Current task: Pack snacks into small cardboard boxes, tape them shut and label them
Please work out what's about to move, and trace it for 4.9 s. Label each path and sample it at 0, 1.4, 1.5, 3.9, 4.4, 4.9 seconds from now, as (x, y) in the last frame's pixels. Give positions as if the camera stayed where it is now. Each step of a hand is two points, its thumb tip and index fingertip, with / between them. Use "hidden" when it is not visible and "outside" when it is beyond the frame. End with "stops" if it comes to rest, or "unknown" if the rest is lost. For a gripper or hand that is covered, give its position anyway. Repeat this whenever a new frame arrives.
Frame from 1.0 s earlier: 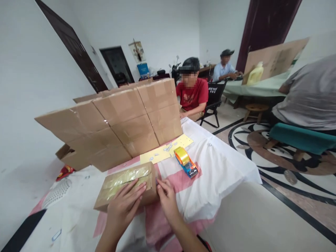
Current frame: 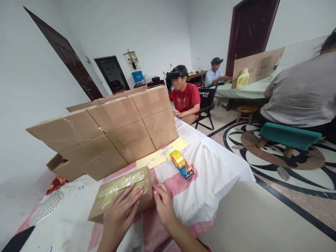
small taped cardboard box: (122, 195) (124, 193) (124, 193) (183, 127) stops
small cardboard box with glossy taped flap: (59, 165) (59, 165) (59, 165) (59, 165) (35, 184) outside
small blue-edged label sticker: hidden (153, 185) (153, 184) (188, 132) stops
left hand: (136, 202)/(144, 192) (137, 201)/(144, 190) (137, 201)/(143, 190) (69, 191)/(62, 182) unknown
right hand: (155, 190)/(149, 185) (159, 187)/(154, 185) (159, 190)/(153, 188) (158, 198)/(158, 199) unknown

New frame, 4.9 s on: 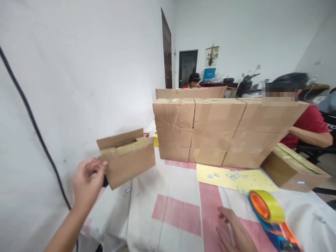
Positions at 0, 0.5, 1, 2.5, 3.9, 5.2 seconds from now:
small cardboard box with glossy taped flap: (128, 158) (196, 218) (190, 217) (188, 197) (195, 205) (188, 197)
red snack packet: (146, 134) (146, 134) (146, 134) (146, 134) (141, 137) (182, 196)
left hand: (109, 160)/(99, 159) (163, 220)/(166, 222) (169, 218)/(172, 207) (165, 204)/(155, 196) (136, 136)/(137, 135) (172, 227)/(177, 224)

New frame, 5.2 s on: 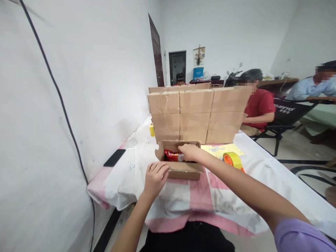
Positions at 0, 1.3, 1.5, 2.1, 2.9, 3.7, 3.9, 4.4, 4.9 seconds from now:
orange and blue tape dispenser: (233, 162) (234, 168) (234, 169) (223, 171) (233, 187) (229, 169) stops
left hand: (166, 171)/(170, 168) (184, 159)/(181, 159) (187, 156)/(183, 157) (221, 176)/(224, 183) (213, 199)/(212, 207) (160, 165)/(154, 155) (168, 175)/(164, 162) (166, 163)/(166, 155) (165, 165)/(165, 163)
right hand: (184, 158)/(181, 153) (228, 160)/(235, 153) (228, 160)/(232, 156) (232, 161)/(226, 169) (253, 175)/(237, 174) (227, 160)/(241, 156) (177, 171)/(177, 165) (166, 146)/(168, 149) (165, 153)/(168, 141)

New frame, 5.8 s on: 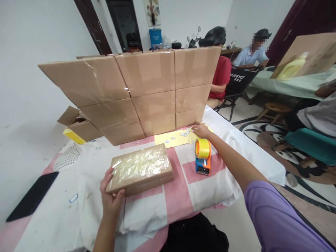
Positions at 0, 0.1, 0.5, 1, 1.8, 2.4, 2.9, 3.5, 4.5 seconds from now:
small blue-edged label sticker: hidden hidden hidden hidden (178, 130) (174, 145) (172, 157) (171, 156) (165, 161)
right hand: (193, 131)/(192, 130) (192, 131)/(192, 130) (202, 126)/(203, 128) (198, 128)/(198, 129) (184, 135)/(182, 136) (173, 145)/(175, 145) (172, 155)/(172, 157) (173, 156)/(173, 156) (172, 169)/(165, 164)

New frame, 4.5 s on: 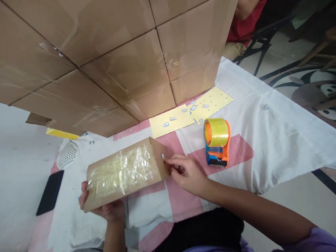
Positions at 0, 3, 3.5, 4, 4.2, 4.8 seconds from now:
small cardboard box with glossy taped flap: (126, 175) (238, 65) stops
small cardboard box with torn flap: (41, 120) (41, 120) (41, 121) outside (73, 189) (95, 173)
small blue-edged label sticker: (163, 157) (248, 70) stops
scrap of clear tape: hidden hidden hidden outside (52, 183) (92, 170)
left hand: (113, 204)/(88, 189) (86, 174)/(90, 172) (45, 105)/(49, 107) outside (5, 218)/(17, 213) (98, 184)/(82, 178)
right hand: (172, 169)/(162, 165) (175, 174)/(176, 180) unknown

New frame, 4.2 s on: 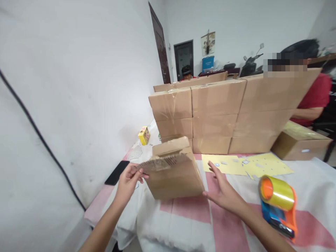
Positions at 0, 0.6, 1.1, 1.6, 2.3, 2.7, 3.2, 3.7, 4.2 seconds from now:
small cardboard box with torn flap: (172, 172) (184, 169) (187, 170) (190, 174) (188, 172) stops
scrap of clear tape: (160, 163) (179, 168) (181, 169) (176, 165) (137, 159) (124, 179) outside outside outside
left hand: (143, 168)/(140, 169) (177, 178)/(174, 169) (181, 175)/(183, 176) (172, 160)/(173, 165) (133, 152)/(136, 159) (127, 182)/(125, 184) outside/(171, 250) outside outside/(179, 248)
right hand: (205, 190)/(210, 164) (199, 189)/(206, 162) (202, 192)/(206, 164) (204, 198)/(207, 165) (203, 190)/(210, 164) (210, 193)/(220, 171) outside/(170, 250) outside outside

